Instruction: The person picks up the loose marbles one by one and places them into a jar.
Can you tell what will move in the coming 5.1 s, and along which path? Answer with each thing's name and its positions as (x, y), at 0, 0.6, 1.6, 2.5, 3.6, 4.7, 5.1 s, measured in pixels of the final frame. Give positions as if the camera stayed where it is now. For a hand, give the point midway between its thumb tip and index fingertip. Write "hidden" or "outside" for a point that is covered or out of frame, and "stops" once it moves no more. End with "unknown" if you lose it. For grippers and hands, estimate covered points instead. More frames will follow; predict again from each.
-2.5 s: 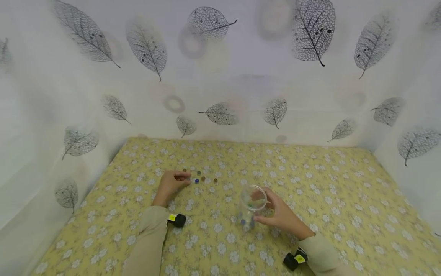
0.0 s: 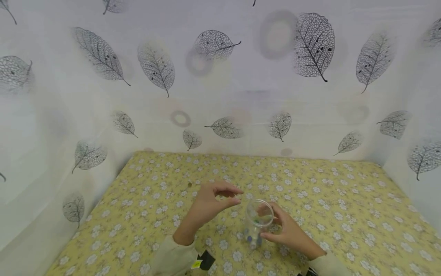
white marble: (248, 196) (258, 206) hidden hidden hidden hidden hidden
left hand: (242, 197) (256, 206) (256, 206) (202, 170) (188, 180) (193, 186) (193, 188)

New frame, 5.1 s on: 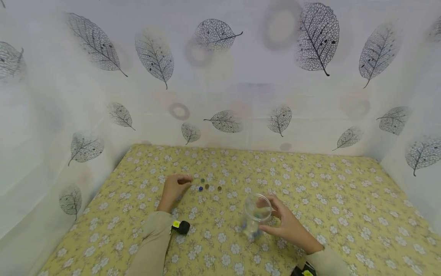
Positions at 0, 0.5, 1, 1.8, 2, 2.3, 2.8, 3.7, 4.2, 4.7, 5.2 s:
olive amber marble: (193, 179) (191, 175) (202, 166) (240, 187) (247, 193) (251, 196) (254, 200) hidden hidden hidden hidden
small thin tweezers: hidden hidden (195, 166) (232, 186) (239, 193) hidden hidden hidden hidden hidden hidden
left hand: (192, 182) (190, 175) (200, 167) (239, 189) (246, 194) (249, 197) (252, 200) (204, 173) (200, 186) (201, 190) (203, 191)

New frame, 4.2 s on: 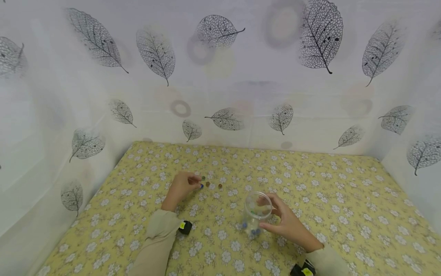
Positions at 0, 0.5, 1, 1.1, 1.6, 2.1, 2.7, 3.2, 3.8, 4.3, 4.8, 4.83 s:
blue marble: (201, 186) (201, 185) (201, 187) (201, 187) (203, 181) (218, 176) (241, 188) (250, 197) (248, 231) stops
left hand: (201, 184) (202, 187) (203, 188) (203, 189) (204, 183) (220, 177) (243, 190) (253, 198) (251, 197) (229, 181) (213, 176) (212, 177)

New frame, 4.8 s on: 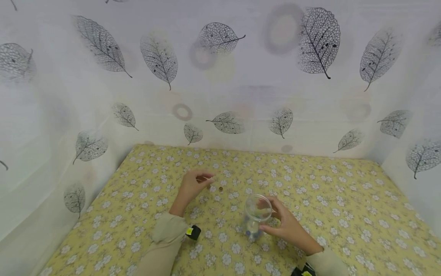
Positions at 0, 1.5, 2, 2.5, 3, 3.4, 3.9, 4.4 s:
brown marble: (208, 187) (209, 188) (210, 189) (210, 190) (211, 190) (213, 190) (223, 183) (238, 188)
small thin tweezers: (208, 179) hidden hidden hidden hidden hidden (215, 181) (232, 187)
left hand: (213, 179) (210, 190) (211, 193) (212, 195) (211, 195) (213, 192) (221, 182) (240, 189)

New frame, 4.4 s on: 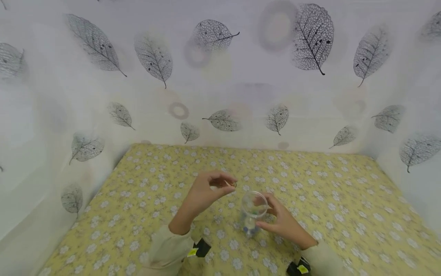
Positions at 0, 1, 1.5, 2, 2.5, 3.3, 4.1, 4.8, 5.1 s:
clear plastic jar: (253, 214) (252, 211) (251, 211) (251, 212) (252, 212) (251, 212) (252, 205) stops
small thin tweezers: (228, 184) hidden hidden (192, 174) (196, 172) hidden hidden (193, 172) (201, 176)
left hand: (236, 186) (249, 201) (218, 184) (198, 176) (202, 177) (203, 179) (202, 179) (200, 174) (207, 178)

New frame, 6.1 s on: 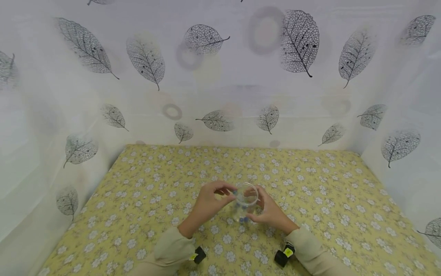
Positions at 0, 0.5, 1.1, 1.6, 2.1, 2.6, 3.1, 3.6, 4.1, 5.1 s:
left hand: (237, 194) (240, 195) (239, 195) (231, 190) (213, 178) (211, 182) (213, 186) stops

